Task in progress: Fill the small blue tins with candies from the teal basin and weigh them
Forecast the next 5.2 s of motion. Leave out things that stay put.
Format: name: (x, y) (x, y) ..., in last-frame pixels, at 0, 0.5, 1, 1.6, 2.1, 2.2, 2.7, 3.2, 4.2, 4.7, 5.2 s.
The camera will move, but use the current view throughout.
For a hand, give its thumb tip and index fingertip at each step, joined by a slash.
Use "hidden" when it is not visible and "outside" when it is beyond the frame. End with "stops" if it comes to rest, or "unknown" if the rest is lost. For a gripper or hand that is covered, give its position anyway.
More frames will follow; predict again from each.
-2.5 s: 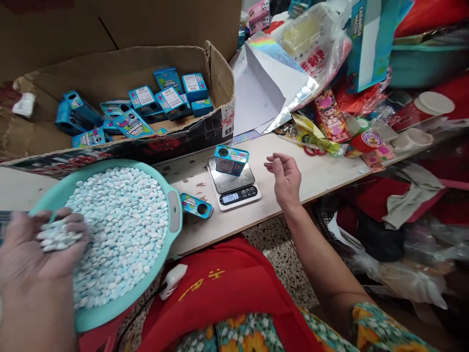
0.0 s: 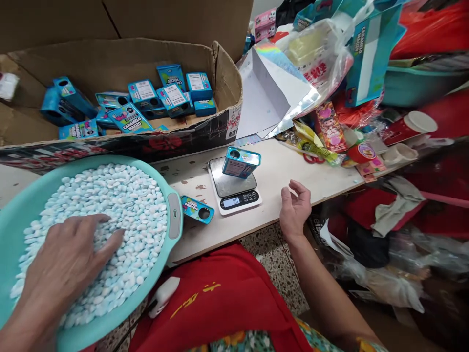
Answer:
small blue tin: (241, 163) (241, 163) (241, 163) (130, 169) (98, 179) (62, 207) outside outside stops
small blue tin: hidden hidden hidden hidden hidden hidden hidden hidden outside (46, 248) (101, 240)
right hand: (285, 190)/(292, 183) (287, 188)/(288, 182) (266, 174)/(270, 163) (138, 185)/(132, 160) (66, 208)/(68, 169) (44, 217)/(46, 164) (106, 105)/(114, 89) unknown

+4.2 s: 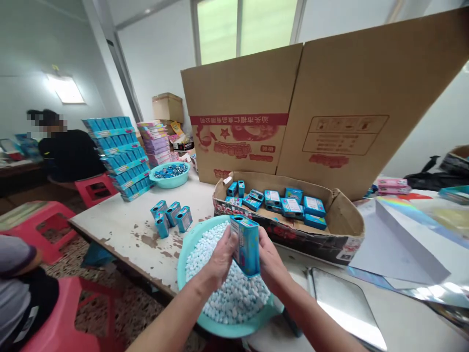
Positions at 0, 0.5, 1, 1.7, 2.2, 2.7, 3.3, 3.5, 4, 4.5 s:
small blue tin: (245, 244) (269, 248) (280, 259) (274, 254) (246, 238) (244, 235) (248, 231) (247, 231) (251, 230) (267, 238)
handful of white and blue candies: hidden hidden hidden (226, 245) (231, 226) (236, 221) (240, 221) (242, 222) hidden hidden
left hand: (237, 230)/(245, 223) (236, 243)/(231, 230) (239, 259)/(228, 248) (224, 223)/(229, 229) (231, 204)/(228, 207) (239, 201)/(233, 205) (243, 198)/(237, 200) (246, 197)/(240, 203) (241, 198)/(237, 206) (249, 254)/(246, 249)
right hand: (251, 233)/(246, 228) (269, 241)/(272, 232) (279, 247)/(281, 237) (266, 243)/(271, 235) (236, 244)/(241, 232) (235, 239)/(239, 228) (238, 234)/(243, 224) (238, 235)/(243, 225) (245, 235)/(251, 225) (259, 236)/(266, 227)

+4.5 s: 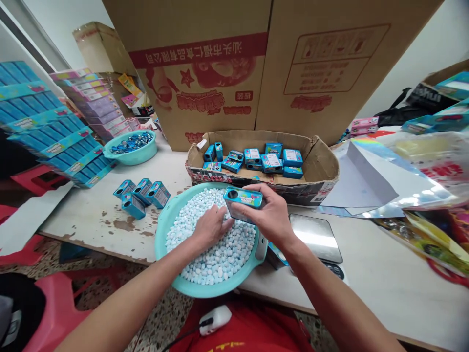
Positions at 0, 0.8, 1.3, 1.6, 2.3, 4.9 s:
small blue tin: (243, 203) (219, 210) (221, 202) (218, 208) (221, 208) (316, 225)
handful of white and blue candies: hidden (204, 192) (204, 189) (207, 195) hidden (198, 210)
left hand: (229, 219)/(225, 215) (200, 168)/(199, 176) (209, 165)/(205, 173) (210, 166)/(205, 178) (211, 169)/(208, 182) (198, 191)/(200, 196)
right hand: (234, 203)/(243, 190) (209, 215)/(216, 201) (211, 211)/(219, 198) (209, 217)/(214, 202) (211, 217)/(217, 203) (253, 189)/(259, 173)

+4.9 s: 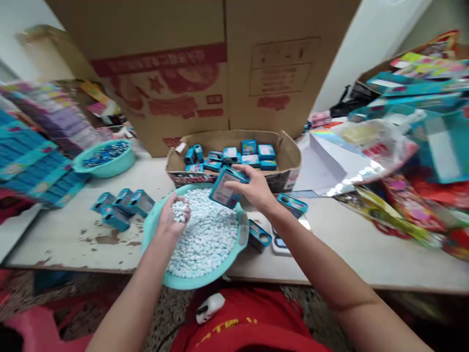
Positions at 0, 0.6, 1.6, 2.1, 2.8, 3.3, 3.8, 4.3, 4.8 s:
small blue tin: (228, 187) (203, 202) (202, 201) (216, 200) (204, 207) stops
handful of white and blue candies: (180, 211) (177, 195) hidden hidden (173, 201) (181, 198) (181, 199) hidden hidden
left hand: (178, 193)/(180, 198) (166, 169)/(169, 178) (182, 172)/(184, 182) (204, 211)/(201, 208) (170, 181)/(168, 185) (173, 176)/(174, 183) (177, 174)/(176, 182) (183, 173)/(182, 181) (187, 173)/(184, 181)
right hand: (225, 184)/(230, 170) (185, 210)/(190, 190) (186, 211)/(190, 182) (202, 199)/(209, 179) (191, 213)/(192, 193) (186, 212)/(190, 186) (186, 213)/(191, 188) (188, 211)/(192, 187) (189, 210)/(194, 188)

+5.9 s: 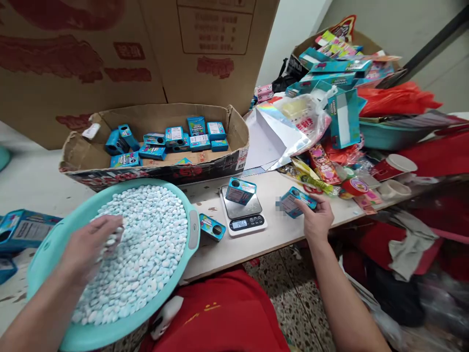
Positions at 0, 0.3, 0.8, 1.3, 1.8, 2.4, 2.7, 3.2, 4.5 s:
small blue tin: (240, 192) (240, 192) (161, 210) (141, 220) (241, 190) (245, 192) (245, 192) (245, 192) (150, 200)
handful of white and blue candies: (111, 241) (104, 241) (59, 228) (57, 218) hidden hidden hidden hidden hidden
left hand: (123, 218)/(123, 224) (114, 219)/(118, 222) (49, 182)/(61, 210) (42, 178)/(57, 201) (123, 236)/(123, 226) (139, 249)/(139, 237) (139, 248)/(137, 236) (138, 248)/(137, 236) (102, 203)/(124, 195)
right hand: (298, 199)/(310, 194) (265, 197)/(285, 179) (149, 229)/(155, 204) (122, 242)/(129, 214) (239, 193)/(245, 182) (280, 202)/(282, 199) (274, 202)/(277, 199) (270, 199)/(272, 194) (148, 205)/(140, 195)

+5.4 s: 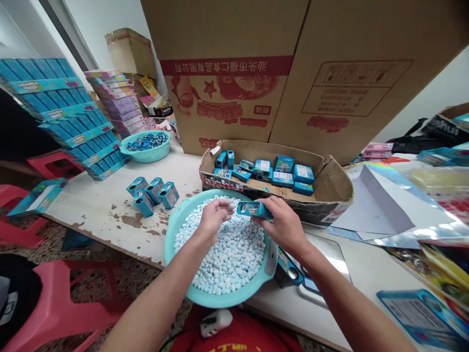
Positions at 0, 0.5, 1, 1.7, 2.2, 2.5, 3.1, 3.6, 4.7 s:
small blue tin: (253, 209) (192, 206) (134, 209) (125, 213) stops
small blue tin: (289, 269) (289, 269) (290, 267) (285, 272) (286, 277) (295, 293) (241, 234) (239, 231) (263, 222)
handful of white and blue candies: hidden hidden hidden hidden hidden (216, 228) (225, 217) (226, 216) hidden
left hand: (231, 214)/(232, 205) (189, 210)/(186, 195) (157, 210)/(153, 190) (245, 270)/(250, 256) (232, 231)/(230, 226) (224, 215)/(222, 216) (218, 188)/(223, 198) (229, 187)/(226, 193) (242, 232)/(240, 228)
right hand: (254, 218)/(254, 206) (278, 217)/(284, 198) (288, 273)/(296, 250) (301, 274)/(295, 248) (279, 286)/(281, 263) (291, 300)/(298, 285) (231, 236)/(238, 223) (230, 235)/(237, 221) (260, 222)/(270, 209)

